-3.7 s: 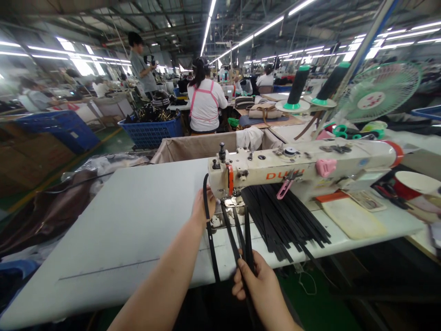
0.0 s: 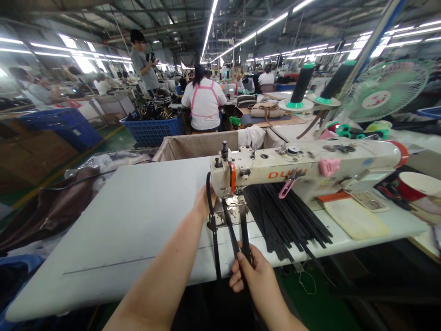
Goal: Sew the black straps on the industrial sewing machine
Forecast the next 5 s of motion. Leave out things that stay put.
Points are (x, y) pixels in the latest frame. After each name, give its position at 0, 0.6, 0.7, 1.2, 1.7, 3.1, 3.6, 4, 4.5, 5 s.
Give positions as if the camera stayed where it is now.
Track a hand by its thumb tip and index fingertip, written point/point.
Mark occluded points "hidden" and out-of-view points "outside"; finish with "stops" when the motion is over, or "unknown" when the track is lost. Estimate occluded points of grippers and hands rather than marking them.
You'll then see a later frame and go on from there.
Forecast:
small bunch of black straps: (244, 252) (246, 253) (247, 255) (250, 264) (252, 267) (241, 251) (240, 250) (242, 252) (243, 257) (247, 266)
right hand: (235, 246)/(238, 244) (235, 251)/(239, 247) (236, 252)/(239, 248) (249, 262)/(241, 268) (247, 265)/(249, 274) (235, 249)/(238, 245) (234, 247)/(237, 245) (234, 249)/(239, 246) (235, 254)/(239, 251) (245, 263)/(241, 277)

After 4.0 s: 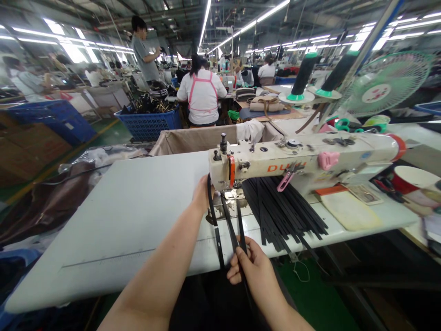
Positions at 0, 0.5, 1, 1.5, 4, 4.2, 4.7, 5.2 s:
long chain of sewn black straps: hidden (219, 223) (219, 224) (220, 223) (204, 226) (208, 224) (217, 225) (219, 221)
small bunch of black straps: (240, 244) (242, 248) (245, 257) (246, 257) (232, 231) (232, 231) (230, 226) (226, 207)
right hand: (233, 241)/(237, 238) (234, 246)/(237, 243) (243, 254)/(239, 267) (245, 256)/(240, 254) (235, 239)/(232, 225) (235, 240)/(231, 228) (257, 216)/(270, 202) (264, 217)/(263, 213)

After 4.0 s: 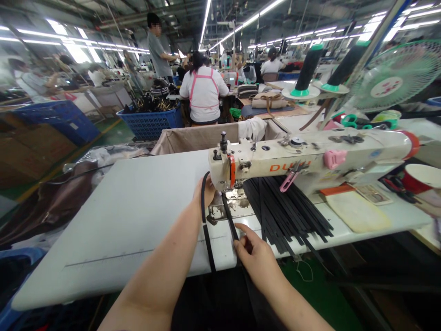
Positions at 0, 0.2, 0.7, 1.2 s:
long chain of sewn black straps: (205, 226) (209, 224) (218, 225) (220, 221)
small bunch of black straps: (234, 232) (234, 231) (231, 226) (227, 207)
left hand: (217, 181)/(220, 177) (216, 188)/(220, 184) (225, 207)/(227, 203) (224, 206)/(227, 203)
right hand: (236, 240)/(233, 226) (236, 241)/(233, 228) (259, 216)/(273, 202) (266, 217)/(265, 213)

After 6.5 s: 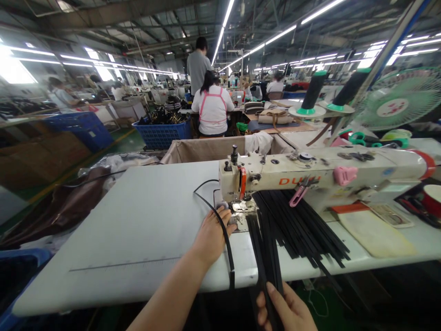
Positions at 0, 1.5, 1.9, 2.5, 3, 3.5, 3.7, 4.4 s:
long chain of sewn black straps: (225, 232) hidden hidden (214, 231) (219, 240) (225, 238) stops
thick bunch of black straps: (269, 276) (259, 264) (258, 263) (260, 261) (267, 274) (268, 288) (267, 287) (265, 287)
right hand: (266, 279)/(262, 296) (245, 264)/(250, 267) (243, 259)/(249, 264) (244, 262)/(249, 264) (259, 269)/(257, 280) (261, 290)/(262, 301) (259, 293)/(261, 304) (258, 292)/(258, 302)

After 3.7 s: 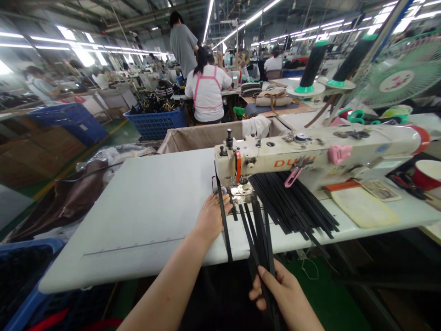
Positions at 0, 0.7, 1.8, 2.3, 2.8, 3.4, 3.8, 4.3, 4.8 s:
long chain of sewn black straps: (224, 219) (222, 219) (215, 215) (216, 214) (216, 213) (224, 222) (223, 218) stops
thick bunch of black straps: (263, 257) (262, 258) (251, 238) (251, 234) (253, 234) (258, 250) (261, 262) (268, 274) (264, 257)
left hand: (229, 204)/(233, 199) (230, 204)/(232, 198) (229, 182)/(232, 177) unknown
right hand: (256, 262)/(259, 271) (255, 262)/(256, 270) (240, 240)/(248, 244) (238, 236)/(246, 241) (239, 235)/(247, 241) (252, 249)/(250, 258) (254, 266)/(252, 271) (259, 277)/(261, 281) (257, 264)/(257, 268)

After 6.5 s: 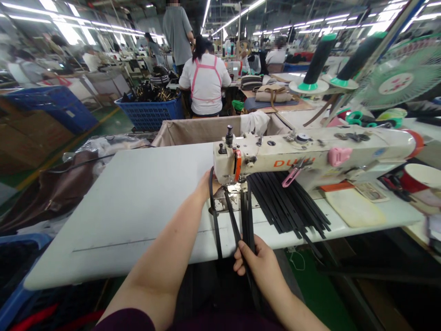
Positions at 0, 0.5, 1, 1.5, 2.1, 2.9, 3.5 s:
long chain of sewn black straps: (214, 211) (215, 212) (217, 212) (218, 211) (221, 215) (221, 210) (205, 212)
thick bunch of black straps: (247, 234) (246, 230) (247, 231) (248, 236) (257, 240) (255, 244) (252, 241)
right hand: (238, 237)/(240, 241) (236, 230)/(240, 232) (237, 229)/(240, 231) (239, 233)/(240, 236) (253, 244)/(251, 251) (248, 248)/(249, 248) (244, 248)/(244, 248)

